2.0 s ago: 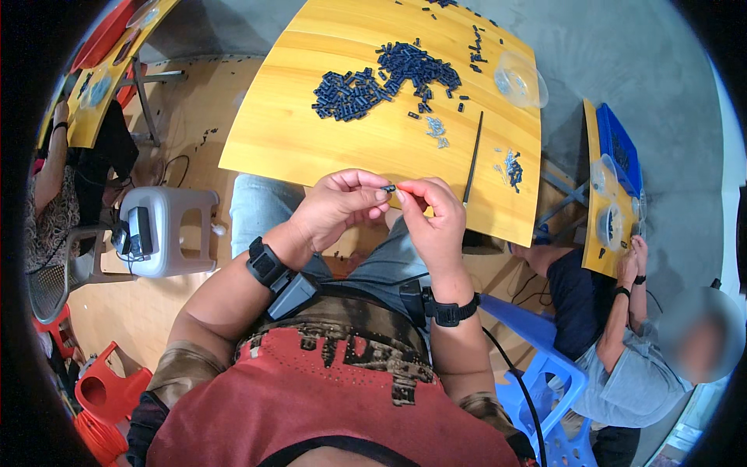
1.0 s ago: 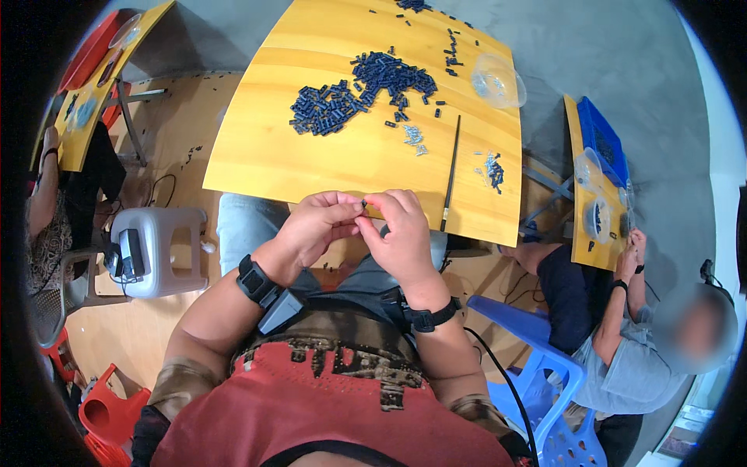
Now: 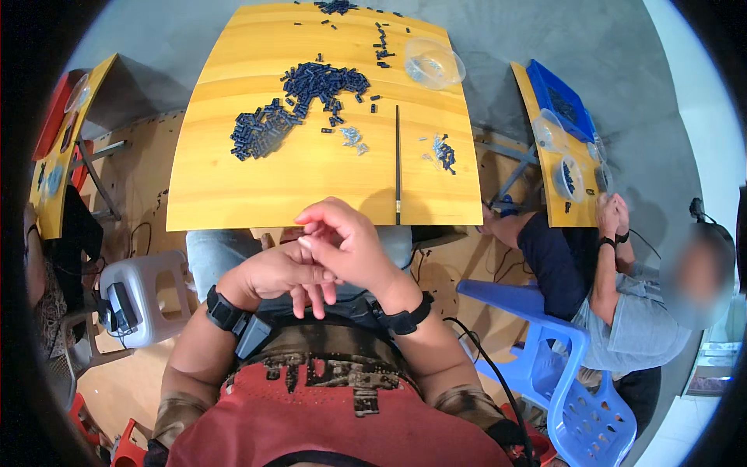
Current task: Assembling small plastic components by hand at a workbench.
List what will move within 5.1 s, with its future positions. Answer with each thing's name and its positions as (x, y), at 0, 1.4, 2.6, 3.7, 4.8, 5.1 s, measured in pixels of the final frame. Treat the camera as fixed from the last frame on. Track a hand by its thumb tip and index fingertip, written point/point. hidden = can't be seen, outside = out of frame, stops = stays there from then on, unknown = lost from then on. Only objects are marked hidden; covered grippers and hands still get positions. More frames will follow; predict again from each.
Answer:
small black plastic housing: hidden hidden (301, 201) (288, 172) stops
left hand: (330, 277)/(337, 282) (300, 270)/(308, 281) (292, 201)/(307, 208) (281, 175)/(288, 178) stops
right hand: (306, 239)/(303, 228) (287, 252)/(269, 239) (334, 204)/(333, 192) (365, 163)/(366, 161) (372, 177)/(371, 173) (367, 179)/(366, 174)

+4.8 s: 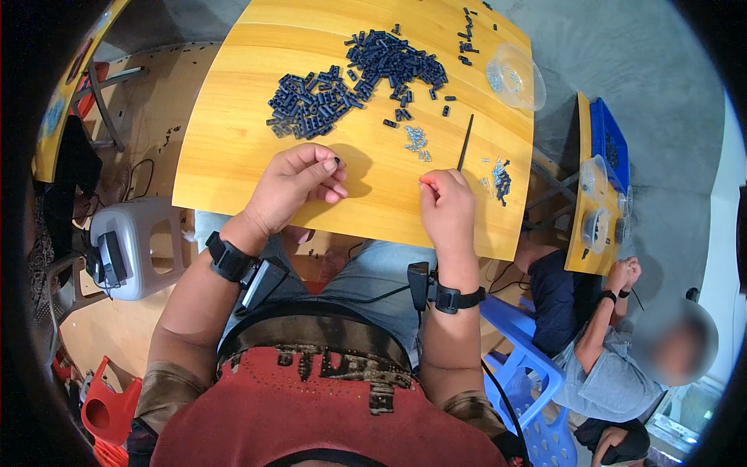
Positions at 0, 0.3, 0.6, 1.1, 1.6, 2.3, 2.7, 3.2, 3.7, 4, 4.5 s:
small black plastic housing: (337, 161) (337, 160) (338, 159) (339, 161) (358, 211) (363, 273) (365, 255) (369, 245) (364, 239) stops
tiny silver metal spring: hidden (415, 179) (416, 179) (412, 178) (368, 216) hidden hidden hidden hidden hidden hidden
left hand: (328, 163)/(338, 166) (328, 163)/(338, 166) (329, 163)/(339, 165) (331, 165)/(338, 166) (349, 221)/(357, 216) (353, 280)/(356, 272) (362, 265)/(363, 262) (360, 242)/(366, 246) (362, 244)/(364, 247) (360, 245)/(365, 249) (354, 244)/(362, 246)
right hand: (426, 189)/(426, 184) (420, 190)/(421, 185) (427, 195)/(426, 185) (419, 186)/(421, 183) (376, 226)/(382, 221) (374, 278)/(377, 274) (368, 264)/(368, 255) (366, 258)/(373, 238) stops

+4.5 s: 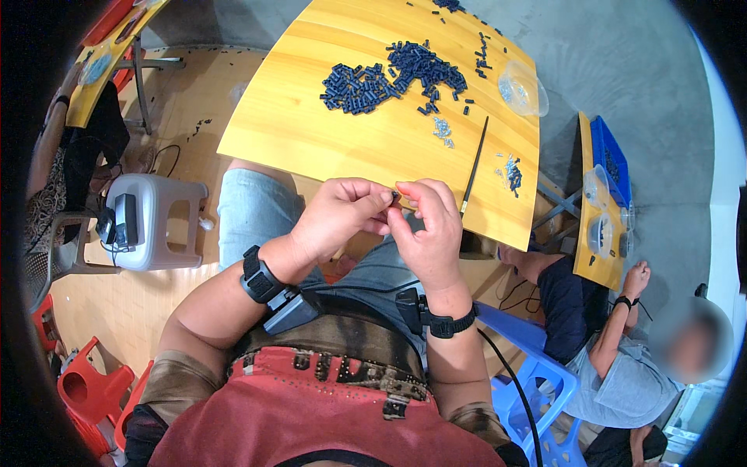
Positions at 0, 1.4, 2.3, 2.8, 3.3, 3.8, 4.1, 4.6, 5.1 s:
small black plastic housing: (394, 196) (379, 176) (369, 143) (369, 143) (370, 143) (366, 145) (365, 144) (386, 165) (407, 197)
tiny black plastic insert: hidden hidden hidden hidden (419, 101) (418, 106) (417, 109) (416, 159) (416, 196)
left hand: (391, 195)/(396, 202) (371, 173)/(376, 180) (364, 146)/(369, 152) (364, 145)/(369, 151) (363, 145)/(369, 150) (360, 148)/(365, 149) (358, 145)/(363, 148) (378, 166)/(382, 169) (403, 201)/(406, 202)
right hand: (395, 214)/(404, 192) (416, 179)/(421, 170) (433, 102)/(432, 102) (427, 105)/(428, 104) (423, 106)/(424, 105) (420, 103)/(423, 100) (414, 120)/(423, 117) (416, 166)/(416, 157) (421, 192)/(420, 181)

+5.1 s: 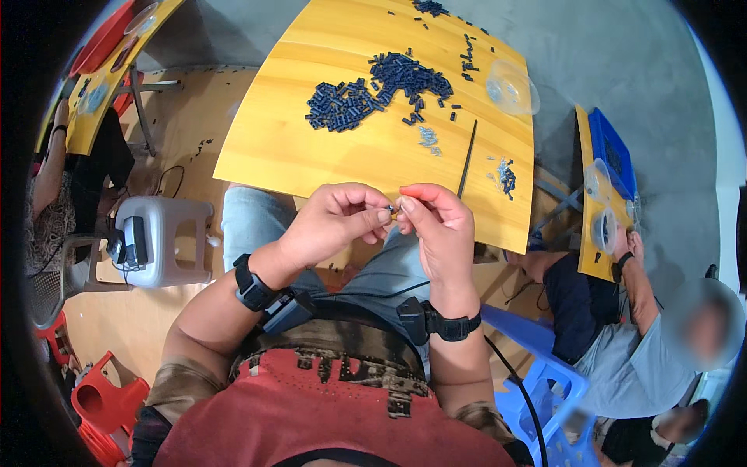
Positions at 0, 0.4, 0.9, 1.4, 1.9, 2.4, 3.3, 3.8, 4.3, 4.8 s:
small black plastic housing: (389, 210) (390, 229) (388, 246) (382, 251) (372, 244) (366, 232) (365, 233) (366, 226) (372, 219) (372, 221)
tiny black plastic insert: (398, 208) (396, 227) (392, 245) (385, 249) hidden hidden hidden hidden hidden hidden
left hand: (385, 214)/(389, 215) (384, 235)/(392, 231) (380, 255)/(388, 248) (377, 262)/(382, 258) (368, 251)/(372, 253) (360, 242)/(360, 244) (363, 238)/(368, 246) (361, 225)/(366, 232) (366, 219)/(373, 225) (367, 223)/(374, 229)
right hand: (402, 204)/(401, 193) (401, 220)/(405, 213) (399, 237)/(405, 234) (388, 244)/(397, 243) (377, 232)/(388, 236) (369, 228)/(377, 231) (368, 251)/(370, 230) (370, 238)/(376, 222) (374, 231)/(380, 227) (374, 235)/(379, 231)

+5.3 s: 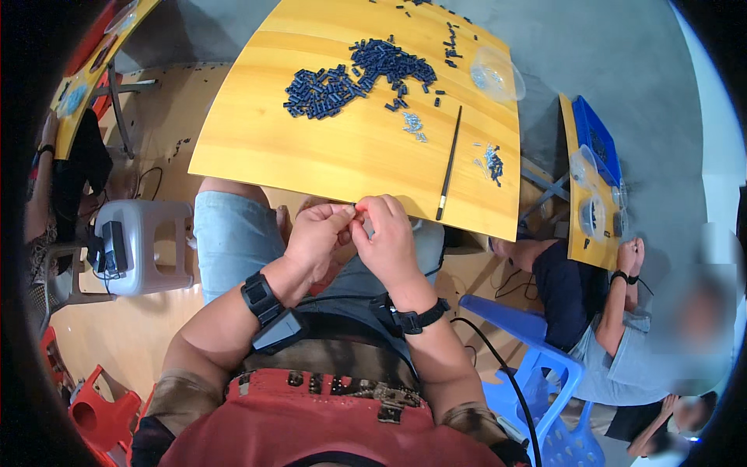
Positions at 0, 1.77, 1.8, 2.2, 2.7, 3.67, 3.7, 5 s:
small black plastic housing: (354, 208) hidden hidden hidden hidden (366, 218) (366, 220) (364, 231)
left hand: (347, 212)/(356, 216) (369, 242)/(376, 245) (368, 242)/(376, 245) (335, 201)/(348, 200) (334, 169)/(345, 167) (353, 227)/(365, 213) (353, 230)/(366, 214) (349, 235)/(362, 227)
right hand: (356, 223)/(362, 212) (452, 201)/(452, 192) (440, 193)/(439, 186) (398, 132)/(402, 127) (389, 116)/(393, 115) (377, 221)/(377, 214) (376, 226)/(375, 219) (367, 244)/(372, 237)

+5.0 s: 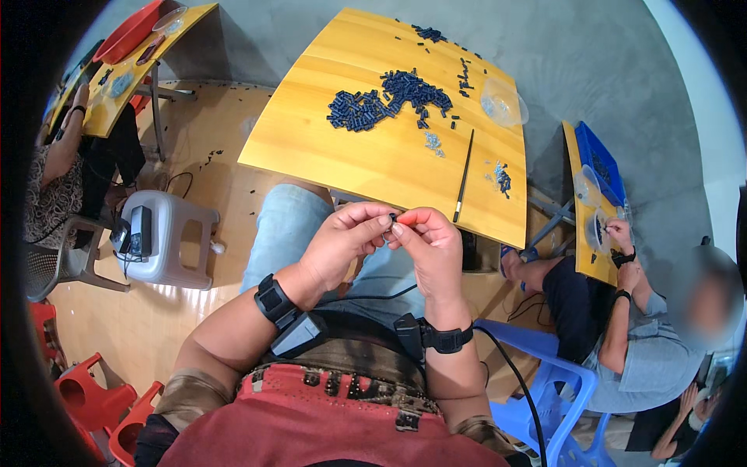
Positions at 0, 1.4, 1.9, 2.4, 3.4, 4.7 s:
small black plastic housing: (392, 218) (390, 238) (381, 229) (384, 229) (384, 228) (368, 154)
left hand: (379, 221)/(390, 217) (380, 236)/(387, 237) (372, 223)/(379, 229) (373, 227)/(381, 230) (375, 227)/(381, 230) (359, 155)/(365, 157)
right hand: (395, 228)/(399, 222) (388, 247)/(389, 229) (380, 239)/(385, 224) (381, 239)/(385, 221) (383, 240)/(385, 222) (439, 175)/(439, 174)

